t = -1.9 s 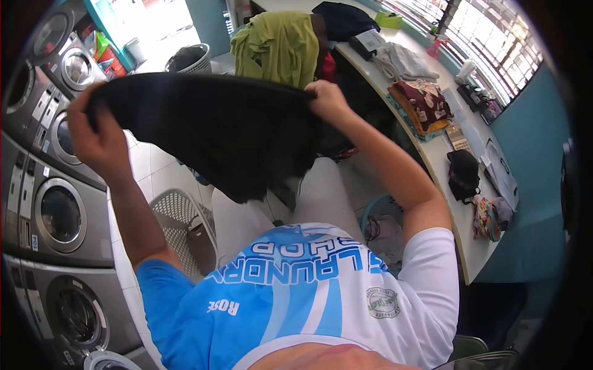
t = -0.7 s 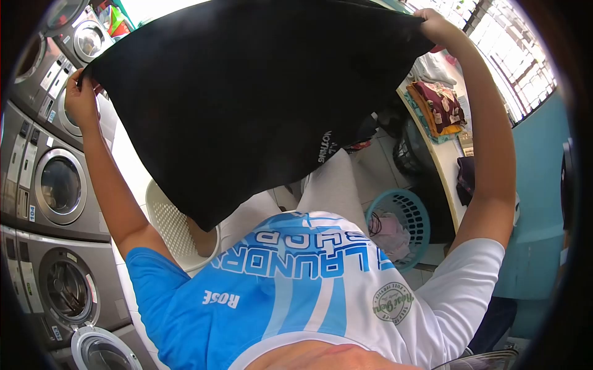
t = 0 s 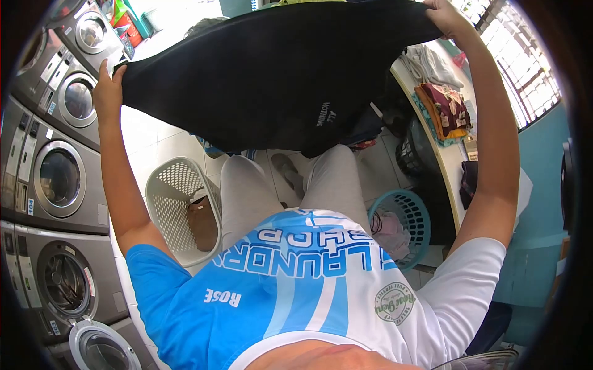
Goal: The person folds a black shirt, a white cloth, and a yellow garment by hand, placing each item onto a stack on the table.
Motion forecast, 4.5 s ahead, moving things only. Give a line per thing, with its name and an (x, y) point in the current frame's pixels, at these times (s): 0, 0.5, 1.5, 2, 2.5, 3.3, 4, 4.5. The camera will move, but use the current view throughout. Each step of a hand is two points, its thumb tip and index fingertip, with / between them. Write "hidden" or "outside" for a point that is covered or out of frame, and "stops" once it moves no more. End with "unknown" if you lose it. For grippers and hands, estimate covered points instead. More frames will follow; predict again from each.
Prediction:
black shirt with white lettering: (278, 81) (296, 85) (322, 93) (285, 86) (265, 67) (213, 137) (260, 140) (253, 105)
left hand: (122, 63)/(108, 62) (158, 71)/(158, 71) (203, 73)/(213, 68) (140, 54)/(142, 32) (62, 33)/(59, 29) (43, 55)/(48, 56) (130, 137)/(145, 127) (119, 105)/(123, 99)
right hand: (425, 18)/(420, 17) (438, 3)/outside (479, 18)/(468, 14) (473, 23)/(467, 13) (459, 32)/(455, 27) (352, 123)/(334, 124) (393, 80)/(382, 77) (384, 37)/(377, 32)

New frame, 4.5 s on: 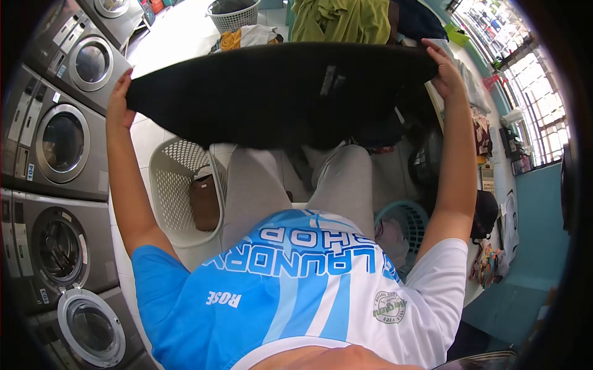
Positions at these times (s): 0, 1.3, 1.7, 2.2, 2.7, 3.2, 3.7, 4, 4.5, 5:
black shirt with white lettering: (278, 95) (302, 183) (302, 183) (300, 173) (298, 181) (295, 172) (297, 164) (299, 180) stops
left hand: (128, 77)/(133, 70) (202, 200)/(202, 197) (317, 170)/(318, 165) (354, 202)/(365, 194) (242, 132)/(238, 138) (230, 124)/(226, 120) (216, 115)/(216, 106) (225, 177)/(227, 172) (210, 169)/(211, 166) (233, 141)/(232, 155)
right hand: (428, 49)/(422, 42) (401, 223)/(399, 216) (384, 226)/(380, 220) (380, 224)/(376, 220) (369, 143)/(373, 138) (362, 116)/(371, 119) (374, 118)/(377, 118) (372, 190)/(375, 182) (381, 181)/(385, 176) (359, 128)/(369, 122)

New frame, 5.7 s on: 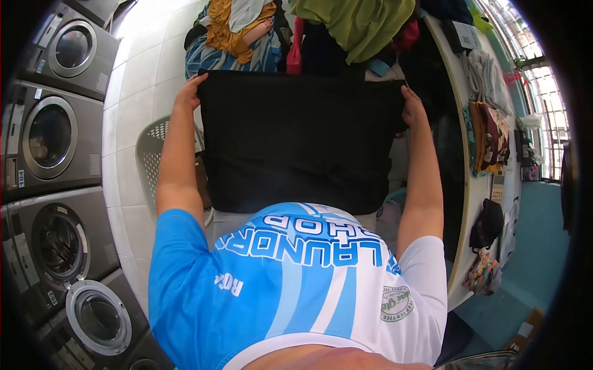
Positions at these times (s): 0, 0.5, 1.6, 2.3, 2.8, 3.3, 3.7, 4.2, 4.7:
black shirt with white lettering: (298, 143) (297, 169) (310, 172) (308, 179) (301, 174) (298, 171) (293, 170) (297, 170) (283, 167)
left hand: (207, 74)/(206, 72) (179, 161)/(181, 153) (338, 200)/(340, 194) (341, 174)/(338, 173) (255, 136)/(251, 127) (206, 151)/(209, 151) (209, 128)/(210, 126) (210, 161)/(216, 164) (170, 141)/(187, 138)
right hand: (401, 85)/(396, 86) (420, 174)/(418, 167) (395, 218)/(399, 192) (399, 176)/(401, 170) (387, 149)/(385, 145) (400, 155)/(402, 148) (340, 188)/(342, 169) (331, 184)/(335, 163) (328, 181)/(334, 159)

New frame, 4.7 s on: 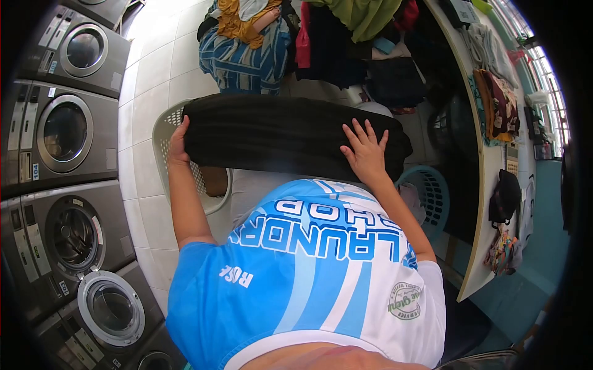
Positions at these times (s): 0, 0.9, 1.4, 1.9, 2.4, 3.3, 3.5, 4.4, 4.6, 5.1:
black shirt with white lettering: (296, 136) (316, 139) (315, 141) (317, 141) (315, 142) (368, 146) (369, 144) (364, 143) (362, 145) (363, 118)
left hand: (186, 116)/(202, 114) (265, 133)/(260, 108) (263, 140)/(246, 121) (224, 146)/(228, 152) (226, 153)/(229, 155) (331, 144)/(331, 136) (328, 171)/(330, 154) (342, 129)/(337, 130) (337, 129)/(342, 139) (389, 88)/(389, 87)
right hand: (342, 149)/(346, 127) (320, 150)/(322, 127) (319, 152)/(321, 128) (332, 154)/(334, 134) (332, 155)/(337, 132) (403, 142)/(392, 134) (404, 136)/(397, 126) (383, 134)/(394, 119) (383, 135)/(394, 121) (383, 117)/(378, 111)

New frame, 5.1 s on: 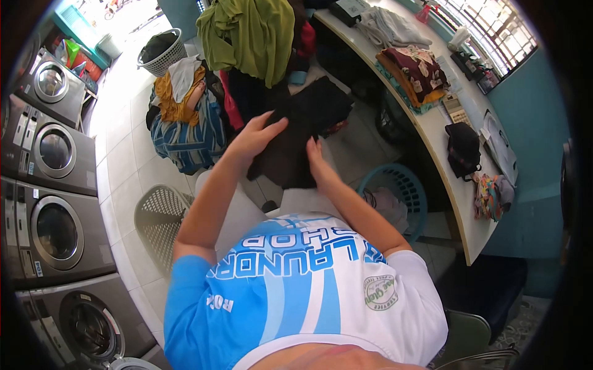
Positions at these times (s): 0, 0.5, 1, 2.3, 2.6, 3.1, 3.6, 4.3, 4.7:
black shirt with white lettering: (285, 153) (318, 162) (315, 166) (313, 165) (315, 167) (317, 159) (419, 36) (417, 51) (422, 68)
left hand: (285, 120)/(290, 117) (328, 210)/(340, 201) (278, 147)/(280, 150) (284, 195)/(279, 183) (278, 181)/(273, 175) (271, 181)/(271, 181) (271, 182)/(271, 183) (273, 185)/(272, 185) (274, 186)/(274, 186)
right hand: (305, 143)/(305, 139) (348, 136)/(329, 138) (328, 129)/(334, 135) (346, 177)/(349, 170) (335, 146)/(337, 160) (325, 136)/(319, 132) (448, 45)/(439, 38) (453, 46)/(449, 50) (448, 90)/(445, 92)

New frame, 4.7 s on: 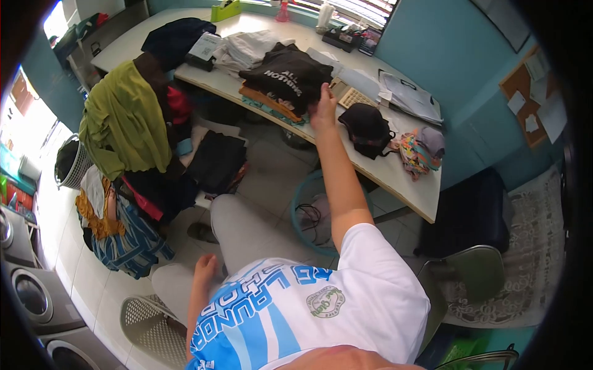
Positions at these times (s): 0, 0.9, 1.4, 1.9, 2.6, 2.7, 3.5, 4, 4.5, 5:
white cloth: (93, 188) (93, 188) (93, 188) (93, 188) (93, 188) (93, 188) (93, 188) (93, 188) (92, 189) (120, 198)
left hand: (214, 257)/(214, 256) (213, 258)/(213, 257) (217, 260)/(216, 258) (220, 259)/(219, 258) (220, 258)/(219, 257) (221, 258)/(220, 256) (115, 215)/(110, 216) (108, 210)/(103, 212) (97, 214)/(96, 215) (150, 219)/(149, 220)
right hand: (324, 82)/(323, 84) (316, 87)/(322, 87) (310, 89)/(315, 89) (308, 89)/(314, 89) (307, 89)/(312, 85) (310, 88)/(316, 85) (311, 88)/(317, 86) (307, 91)/(312, 89) stops

